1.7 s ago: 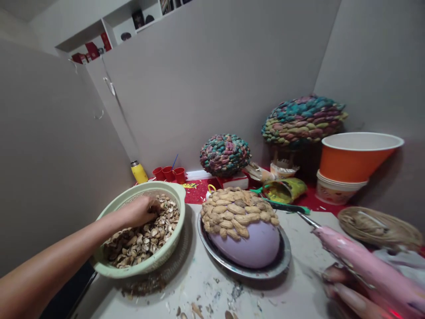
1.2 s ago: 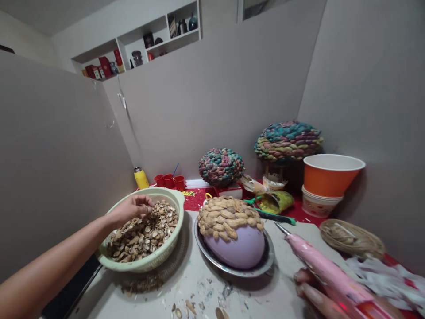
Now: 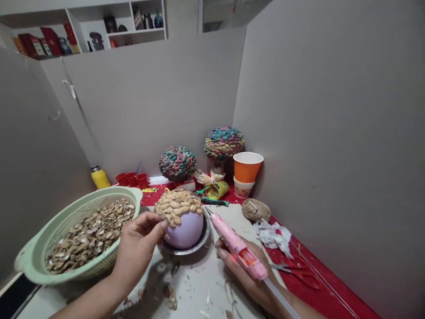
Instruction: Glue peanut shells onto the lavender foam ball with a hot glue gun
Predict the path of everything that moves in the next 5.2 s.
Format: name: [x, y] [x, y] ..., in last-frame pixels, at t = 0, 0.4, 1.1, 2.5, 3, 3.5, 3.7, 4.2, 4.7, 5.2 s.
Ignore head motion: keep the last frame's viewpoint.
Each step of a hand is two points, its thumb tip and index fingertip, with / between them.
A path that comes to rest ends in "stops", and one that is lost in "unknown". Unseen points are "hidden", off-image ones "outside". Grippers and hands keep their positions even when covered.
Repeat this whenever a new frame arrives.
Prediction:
pink hot glue gun: [236, 246] [235, 248] [234, 252] [231, 260] [229, 262] [241, 262] [251, 252] [239, 254] [231, 267] [231, 256]
peanut shell half: [165, 220] [169, 219] [169, 219] [207, 270] [206, 274] [201, 265] [199, 262] [194, 256] [205, 271] [206, 272]
left hand: [170, 222]/[165, 225] [172, 220]/[170, 222] [169, 222]/[169, 222] [209, 268]/[203, 276] [206, 269]/[204, 280] [196, 252]/[198, 278] [201, 267]/[196, 282] [194, 258]/[196, 254] [206, 275]/[202, 268] [207, 270]/[200, 259]
right hand: [219, 249]/[218, 251] [220, 251]/[220, 255] [220, 250]/[220, 257] [210, 280]/[217, 283] [204, 272]/[208, 281] [213, 269]/[220, 271] [221, 255]/[226, 261] [214, 258]/[218, 265] [207, 271]/[218, 283] [208, 267]/[210, 269]

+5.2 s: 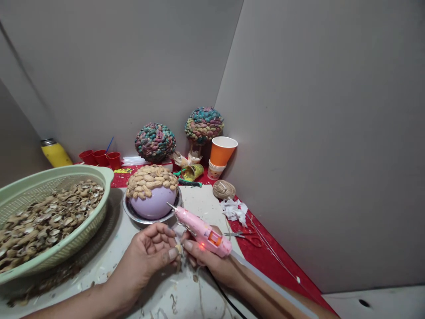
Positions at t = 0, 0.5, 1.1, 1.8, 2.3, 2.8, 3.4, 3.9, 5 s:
pink hot glue gun: [203, 232] [201, 238] [206, 234] [201, 237] [202, 242] [201, 242] [200, 240] [198, 238] [209, 228]
peanut shell half: [179, 250] [178, 250] [172, 241] [177, 250] [177, 248] [178, 251] [178, 247] [178, 247] [169, 235]
left hand: [181, 249]/[174, 238] [182, 254]/[174, 239] [174, 242]/[169, 230] [170, 253]/[170, 231] [180, 243]/[173, 248] [179, 248]/[172, 248] [178, 246]/[171, 245] [179, 249]/[172, 248] [172, 236]/[165, 235]
right hand: [182, 245]/[183, 246] [180, 250]/[189, 253] [184, 240]/[185, 244] [179, 245]/[182, 252] [178, 254]/[180, 252] [179, 250]/[182, 250] [180, 248]/[185, 250] [182, 246]/[190, 251] [187, 232]/[192, 246]

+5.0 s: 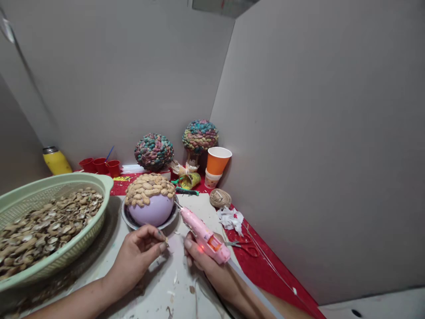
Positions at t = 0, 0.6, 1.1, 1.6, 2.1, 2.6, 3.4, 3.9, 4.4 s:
pink hot glue gun: [205, 236] [197, 208] [186, 216] [184, 227] [181, 239] stops
peanut shell half: [166, 244] [149, 223] [139, 217] [136, 216] [136, 217] [137, 219] [138, 220] [137, 218] [136, 216]
left hand: [169, 244]/[163, 243] [151, 222]/[146, 223] [139, 216]/[135, 214] [137, 215]/[133, 213] [136, 217]/[132, 213] [138, 218]/[131, 212] [138, 219]/[131, 212] [137, 217]/[132, 211] [136, 217]/[130, 211]
right hand: [184, 239]/[188, 255] [177, 212]/[176, 217] [166, 224]/[164, 234] unknown

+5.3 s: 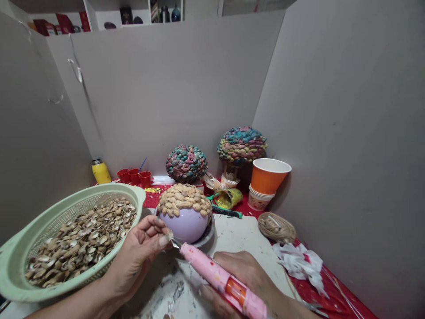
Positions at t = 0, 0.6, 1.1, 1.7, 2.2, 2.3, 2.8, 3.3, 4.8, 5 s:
pink hot glue gun: [222, 281] [223, 283] [223, 283] [223, 283] [224, 281] [228, 279] [195, 298] [191, 298] stops
peanut shell half: [169, 235] [172, 239] [172, 239] [170, 236] [169, 234] [166, 233] [158, 221] hidden hidden hidden
left hand: [170, 236]/[164, 227] [173, 241]/[166, 231] [173, 240]/[166, 231] [172, 236]/[164, 228] [168, 234]/[163, 224] [165, 231]/[159, 220] [159, 223]/[152, 217] [161, 219]/[164, 209] [165, 213]/[166, 201] [167, 211]/[162, 193]
right hand: [203, 282]/[225, 293] [204, 285]/[225, 295] [204, 280]/[225, 299] [205, 281]/[224, 298] [205, 279]/[224, 296] [206, 280]/[225, 295] [211, 309]/[206, 302] [197, 219]/[191, 211] [186, 200]/[177, 196] [185, 201]/[178, 195]

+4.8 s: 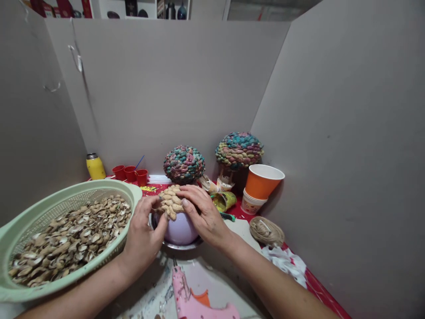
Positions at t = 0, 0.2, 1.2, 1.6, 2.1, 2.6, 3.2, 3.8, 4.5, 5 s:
left hand: [162, 213]/[163, 201] [163, 211]/[160, 192] [165, 213]/[166, 199] [166, 213]/[165, 199] [167, 215]/[166, 201] [168, 216]/[167, 202] [168, 216]/[166, 201] [158, 217]/[156, 200] [182, 302]/[187, 309] unknown
right hand: [184, 201]/[174, 196] [183, 202]/[175, 196] [178, 214]/[176, 194] [187, 207]/[182, 198] [184, 221]/[177, 221] [182, 223]/[177, 225] [192, 214]/[185, 205] [191, 202]/[186, 195] outside unknown

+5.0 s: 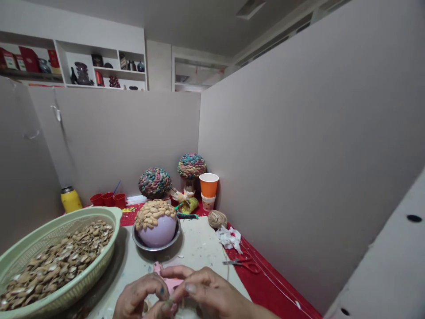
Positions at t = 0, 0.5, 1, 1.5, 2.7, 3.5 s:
pink hot glue gun: [169, 283] [169, 283] [165, 292] [217, 255] [212, 221] [208, 221]
right hand: [188, 302]/[169, 311] [197, 299]/[181, 265] [183, 297]/[176, 296] [214, 274]/[209, 257] [201, 225]/[201, 226] [200, 227]/[199, 228]

